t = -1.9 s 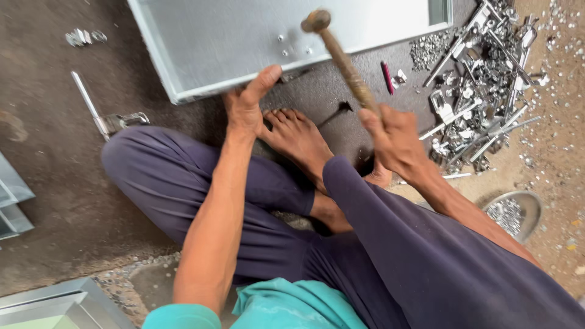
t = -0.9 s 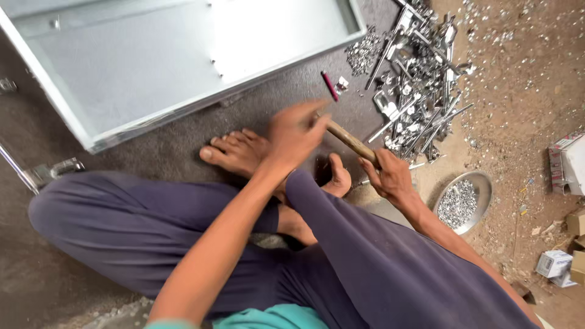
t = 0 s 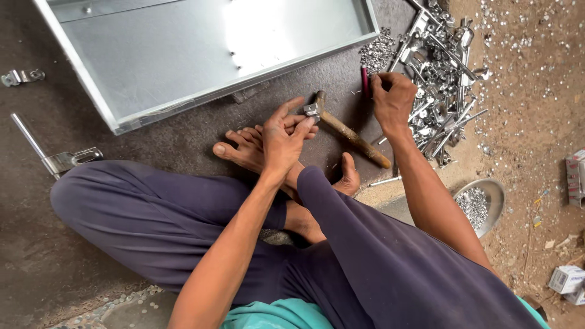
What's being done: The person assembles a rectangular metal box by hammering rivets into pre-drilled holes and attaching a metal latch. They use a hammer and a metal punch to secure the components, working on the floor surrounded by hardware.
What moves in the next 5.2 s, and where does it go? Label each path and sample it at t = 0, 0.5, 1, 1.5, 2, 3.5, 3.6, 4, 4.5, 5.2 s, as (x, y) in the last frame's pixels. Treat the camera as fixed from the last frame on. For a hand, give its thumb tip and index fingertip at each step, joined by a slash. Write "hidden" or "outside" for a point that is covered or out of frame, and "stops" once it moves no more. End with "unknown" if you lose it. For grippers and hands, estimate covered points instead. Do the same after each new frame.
rectangular sheet-metal box panel: (206, 44) (206, 44) (206, 44) (206, 44) (206, 44) outside outside (244, 10) (248, 12) (238, 66)
small metal latch catch: (312, 111) (311, 104) (301, 101) (306, 113) (308, 106) outside outside hidden hidden hidden
left hand: (311, 117)/(307, 99) (306, 112)/(306, 106) (298, 113)/(300, 109) (298, 116)/(300, 109) (290, 98)/(290, 89) unknown
right hand: (375, 77)/(376, 76) (356, 87)/(359, 87) (306, 122)/(310, 112) (314, 115)/(312, 110) (318, 106)/(315, 94) outside outside (261, 51)/(259, 61) (266, 62)/(274, 68) (327, 117)/(347, 106)

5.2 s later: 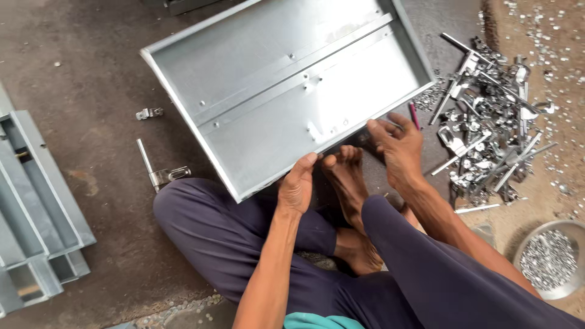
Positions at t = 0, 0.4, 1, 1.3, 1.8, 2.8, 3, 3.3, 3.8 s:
rectangular sheet-metal box panel: (291, 84) (293, 82) (304, 79) (300, 81) (299, 94) (300, 93) (292, 87) (345, 87) (326, 68)
wooden-handled hammer: hidden (389, 156) (378, 153) (349, 144) (361, 137) (362, 143) (405, 154) (456, 165) hidden
rectangular steel anvil block: hidden hidden hidden hidden hidden hidden hidden (366, 113) (342, 137)
left hand: (311, 156)/(311, 147) (312, 153)/(296, 137) (313, 149)/(302, 136) (314, 150)/(301, 138) (311, 151)/(298, 140) (308, 149)/(302, 141) (304, 144)/(305, 136) (318, 109)/(322, 102) (292, 98)/(291, 102)
right hand: (371, 123)/(388, 114) (392, 168)/(404, 152) (408, 189)/(402, 174) (381, 176)/(379, 168) (378, 166)/(388, 177) (393, 170)/(392, 172) (426, 174)/(433, 177) (368, 133)/(376, 105) (315, 150)/(313, 121)

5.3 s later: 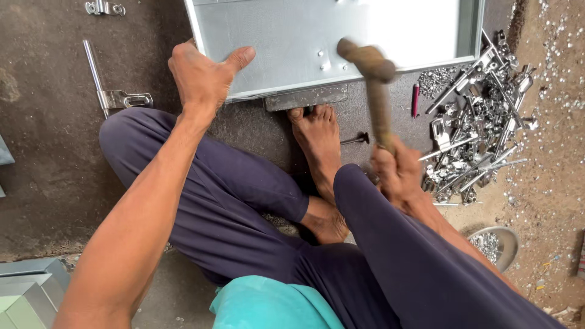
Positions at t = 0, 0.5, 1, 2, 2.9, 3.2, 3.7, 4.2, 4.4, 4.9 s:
rectangular sheet-metal box panel: (334, 32) (333, 32) (333, 24) (293, 64) stops
wooden-handled hammer: (378, 105) (361, 112) (392, 139) hidden hidden hidden (353, 183) stops
small metal latch catch: hidden hidden hidden (226, 56) (242, 58) (242, 58) (242, 58) (242, 58) (242, 58) hidden
sliding latch bolt with hasp: (110, 97) (110, 97) (110, 97) (110, 97) (147, 57) (158, 56) (146, 82) (149, 65) outside (246, 20)
metal bolt guide bracket: (105, 8) (105, 8) (105, 8) (105, 8) (105, 8) outside (165, 6) outside outside (328, 22)
left hand: (251, 58)/(229, 57) (247, 58)/(225, 55) (248, 64)/(209, 53) (192, 61)/(219, 80) (121, 7)/outside (129, 19)/outside (120, 39)/(111, 19) (112, 24)/(98, 13) outside (321, 34)/(321, 26)
right hand: (371, 149)/(367, 158) (303, 126)/(300, 117) (401, 172)/(402, 175) (372, 66)/(363, 82) (421, 67)/(423, 60) (426, 82)/(433, 72) (426, 69)/(432, 60) (433, 70)/(435, 63) (430, 65)/(431, 60) (418, 67)/(419, 63)

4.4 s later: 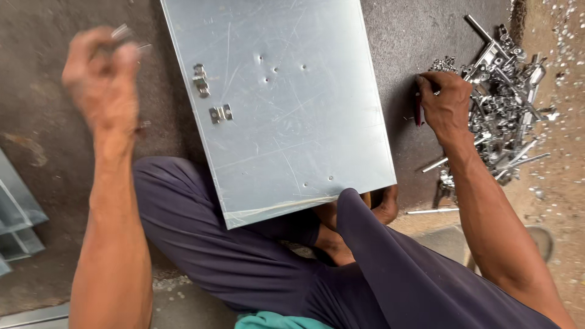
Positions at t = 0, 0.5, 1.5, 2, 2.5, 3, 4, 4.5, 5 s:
rectangular sheet-metal box panel: (279, 96) (279, 96) (279, 96) (279, 96) (279, 96) (279, 96) (279, 96) (263, 100) (279, 97)
small metal latch catch: (220, 113) hidden hidden hidden hidden hidden hidden (207, 113) (223, 114)
sliding latch bolt with hasp: (133, 55) (211, 87) (208, 80) (215, 81) (222, 76) (224, 78) (228, 73) (236, 80) (236, 80)
metal bolt guide bracket: (122, 35) (289, 78) (218, 82) (230, 81) (237, 76) (244, 73) (235, 69) (251, 68) (251, 68)
left hand: (136, 49)/(128, 38) (299, 72)/(299, 64) (245, 69)/(240, 65) (255, 69)/(244, 64) (256, 64)/(247, 61) (242, 71)/(236, 50) (244, 69)/(233, 62) (166, 35)/(151, 25) (172, 14)/(170, 22)
right hand: (423, 79)/(424, 73) (412, 81)/(413, 77) (248, 52)/(249, 50) (253, 59)/(262, 47) (257, 55)/(264, 48) (262, 53)/(260, 49) (260, 40)/(265, 36) (310, 63)/(308, 60) (376, 62)/(375, 58)

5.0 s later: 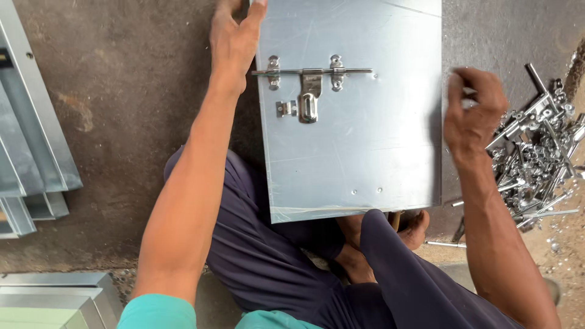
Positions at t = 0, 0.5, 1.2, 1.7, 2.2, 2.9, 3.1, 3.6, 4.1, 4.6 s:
rectangular sheet-metal box panel: (349, 101) (337, 102) stops
sliding latch bolt with hasp: (311, 78) (308, 67) (303, 55) (304, 57) (295, 61) (295, 66) (294, 66) (301, 65) (293, 65) (295, 64)
metal bolt guide bracket: (336, 72) (336, 72) (336, 52) (339, 51) (326, 59) (324, 67) (323, 68) (325, 68) (317, 65) (324, 70)
left hand: (264, 1)/(253, 8) (249, 60)/(247, 57) (331, 59)/(331, 49) (335, 58)/(332, 48) (324, 59)/(320, 54) (321, 66)/(317, 60) (322, 65)/(318, 59) (325, 61)/(318, 57) (317, 61)/(318, 57) (324, 62)/(321, 57)
right hand: (449, 81)/(448, 77) (358, 64)/(358, 56) (421, 47)/(425, 34) (459, 71)/(462, 70) (488, 49)/(486, 42) (331, 43)/(328, 45) (326, 48)/(326, 46) (323, 45)/(328, 39) (335, 71)/(328, 63) (331, 72)/(326, 66)

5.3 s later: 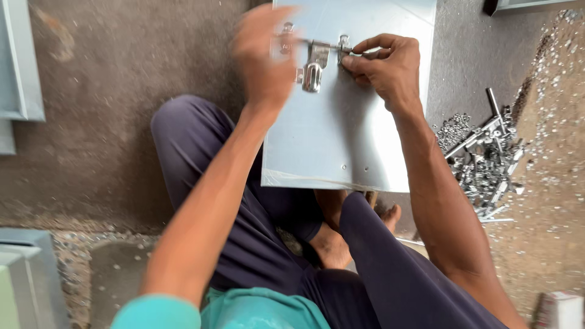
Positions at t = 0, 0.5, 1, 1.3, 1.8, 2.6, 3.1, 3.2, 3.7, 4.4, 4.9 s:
rectangular sheet-metal box panel: (347, 82) (356, 79) outside (522, 80) (437, 56) (386, 9) outside outside (349, 42) (363, 46) (354, 50)
wooden-handled hammer: (371, 199) (371, 199) (371, 199) (371, 199) (371, 199) (371, 199) (371, 199) (371, 199) (371, 199) (440, 166) (446, 107)
sliding latch bolt with hasp: (318, 51) (325, 44) outside (577, 142) (448, 138) (389, 74) (403, 64) (398, 69) (353, 143) (359, 135) (357, 136)
rectangular steel anvil block: hidden hidden (400, 112) hidden hidden (390, 91) (402, 69) (409, 65) hidden hidden hidden
left hand: (292, 35)/(292, 19) (307, 112)/(296, 38) (492, 193)/outside (460, 160)/(575, 128) (376, 115)/(391, 104) (353, 16)/(377, 12) outside (369, 5)/(390, 1) (337, 72)/(351, 72) (341, 70)/(353, 71) (343, 69)/(355, 71)
right hand: (345, 57)/(354, 43) (356, 54)/(360, 30) outside (550, 139)/(524, 116) (478, 94)/(467, 106) (381, 121)/(416, 68) (408, 66)/(417, 63) (419, 68)/(427, 65) (430, 166)/(434, 167) (455, 203)/(443, 198) (448, 147)/(432, 163)

